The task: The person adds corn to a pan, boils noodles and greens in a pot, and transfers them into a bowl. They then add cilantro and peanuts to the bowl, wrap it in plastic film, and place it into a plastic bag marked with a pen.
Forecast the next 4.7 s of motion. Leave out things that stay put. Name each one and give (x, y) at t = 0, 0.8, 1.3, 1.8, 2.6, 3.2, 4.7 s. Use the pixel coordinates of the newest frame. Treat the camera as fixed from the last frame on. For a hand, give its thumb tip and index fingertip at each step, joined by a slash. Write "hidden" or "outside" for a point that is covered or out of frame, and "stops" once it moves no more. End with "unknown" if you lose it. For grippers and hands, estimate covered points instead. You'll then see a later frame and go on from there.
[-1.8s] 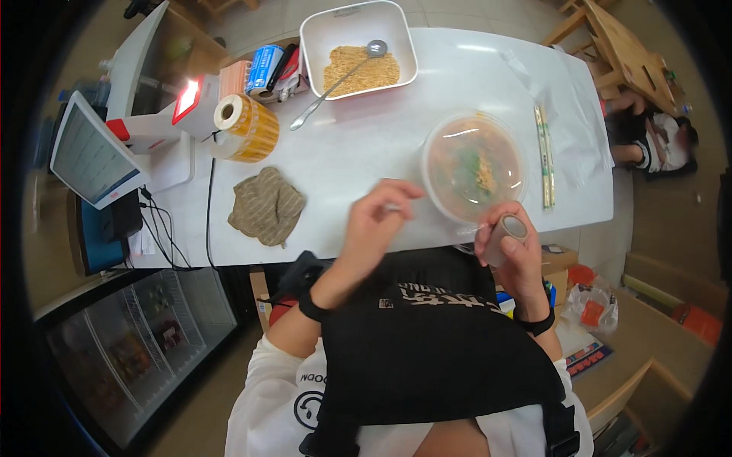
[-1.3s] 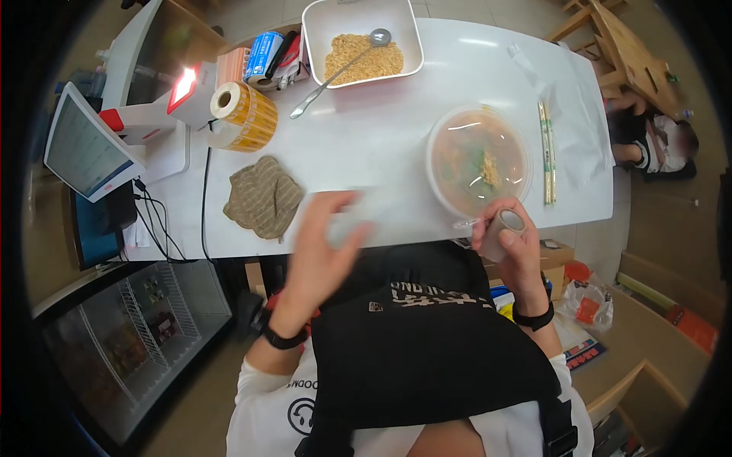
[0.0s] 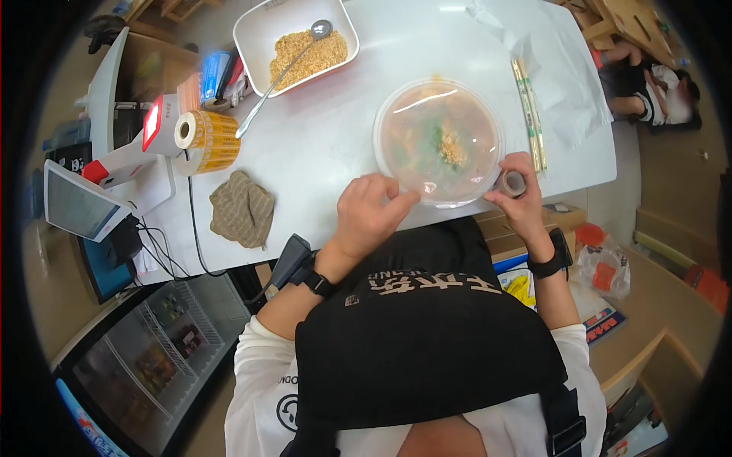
clear lidded plastic bowl of noodles: (438, 142) (428, 148) (414, 152) (409, 149) (416, 162) (420, 174) (411, 149)
small roll of plastic film: (511, 183) (512, 172) (503, 166) (494, 149) (496, 164) (480, 122) (463, 119)
left hand: (402, 200)/(414, 192) (394, 198)/(376, 175) (357, 169)/(352, 120) (354, 135)/(356, 94) (435, 123)/(421, 86) (458, 159)/(470, 123) (462, 150)/(465, 96)
right hand: (489, 196)/(503, 169) (495, 187)/(504, 160) (493, 185)/(481, 149) (478, 177)/(475, 143) (489, 196)/(475, 165) (478, 153)/(465, 115) (461, 143)/(458, 113)

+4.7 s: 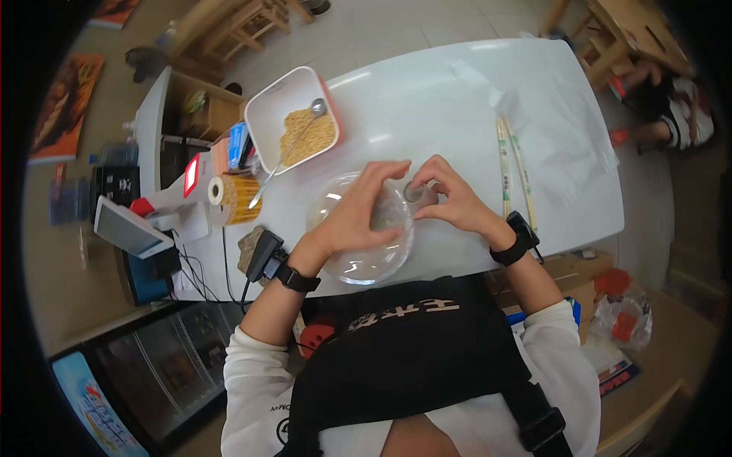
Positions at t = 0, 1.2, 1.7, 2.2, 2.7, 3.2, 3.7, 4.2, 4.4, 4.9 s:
clear lidded plastic bowl of noodles: (361, 228) (365, 228) (348, 236) (352, 234) (355, 230) (350, 237) (362, 219) (361, 218) (361, 219) (356, 225)
small roll of plastic film: (420, 194) (447, 201) (443, 199) (443, 183) (451, 210) (450, 211) (450, 187) (461, 212) (448, 198) (447, 202)
left hand: (404, 229)/(407, 179) (347, 204)/(332, 178) (370, 221)/(380, 192) (382, 232)/(400, 207) (356, 204)/(348, 171) (371, 215)/(382, 184) (343, 200)/(320, 173) (355, 195)/(352, 167) (358, 196)/(362, 169) (367, 206)/(384, 188)
right hand: (418, 218)/(415, 189) (412, 238)/(417, 203) (417, 237)/(406, 211) (415, 220)/(414, 186) (421, 245)/(408, 207) (430, 249)/(417, 225) (420, 213)/(422, 184) (437, 245)/(419, 208) (413, 224)/(404, 190) (422, 223)/(415, 200)

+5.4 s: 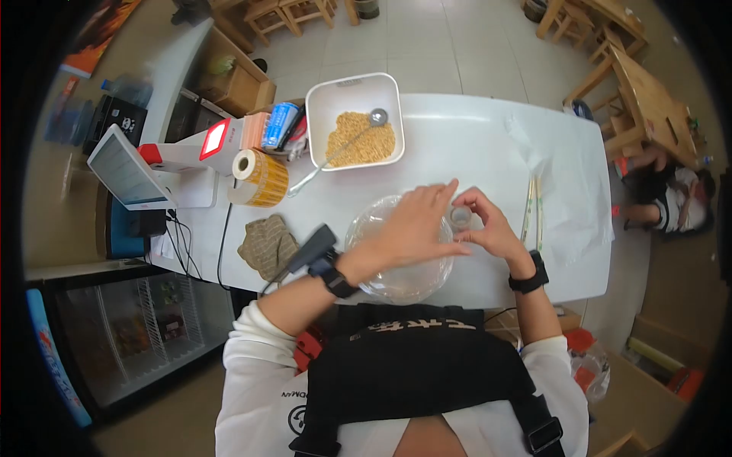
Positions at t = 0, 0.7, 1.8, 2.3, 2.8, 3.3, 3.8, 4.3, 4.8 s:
small roll of plastic film: (460, 217) (479, 183) (312, 186) stops
wrapped disposable chopsticks: (532, 213) (532, 213) (532, 213) (532, 213) (532, 213) (532, 213) (529, 215) (501, 210) (481, 210)
left hand: (458, 235)/(454, 183) (454, 223)/(438, 163) (340, 256)/(336, 241) (370, 286)/(372, 268) (358, 285)/(358, 272) (360, 207)/(367, 199) (404, 189)/(411, 185) (259, 228)/(262, 223) (280, 143)/(278, 132)
right hand: (456, 238)/(458, 207) (470, 194)/(479, 169) (447, 250)/(447, 238) (432, 284)/(451, 246) (442, 267)/(448, 239) (406, 220)/(402, 204) (515, 252)/(534, 243) (500, 249)/(509, 245) (480, 246)/(487, 234)

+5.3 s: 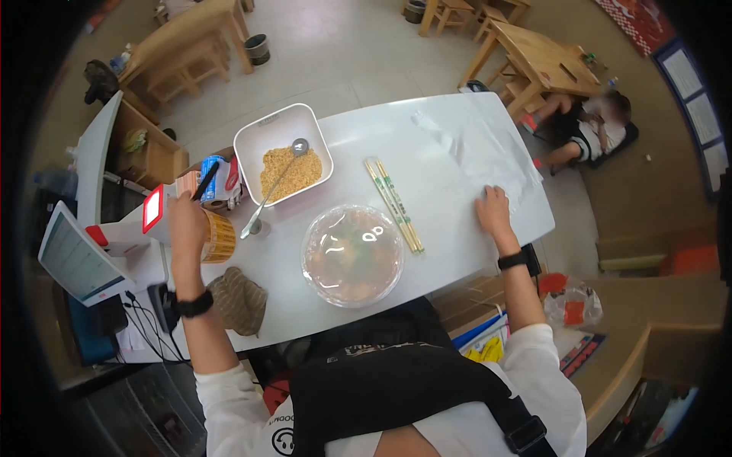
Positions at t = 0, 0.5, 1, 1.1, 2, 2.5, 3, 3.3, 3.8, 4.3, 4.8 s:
black marker pen: (206, 182) (482, 239) (510, 186) (496, 186) (517, 209) (482, 216) (212, 175) (225, 171) hidden hidden hidden
translucent white plastic bag: (486, 154) (470, 189) (470, 189) (470, 189) (464, 183) (464, 183) (461, 181) (463, 194) (471, 193) (471, 200) (481, 187)
left hand: (194, 203)/(188, 196) (480, 261)/(479, 254) (489, 223)/(484, 221) (475, 214)/(468, 209) (505, 228)/(504, 204) (479, 255)/(468, 233) (215, 190)/(209, 187) (225, 193)/(217, 194) (496, 257)/(498, 245) (515, 227)/(504, 221) (513, 225)/(504, 222)
right hand: (478, 199)/(488, 185) (494, 224)/(485, 227) (517, 182)/(514, 181) (505, 185)/(502, 184) (532, 193)/(524, 200) (493, 198)/(479, 209) (462, 145)/(460, 136) (463, 154)/(464, 150) (514, 192)/(511, 190) (507, 211)/(502, 208) (517, 210)/(514, 206)

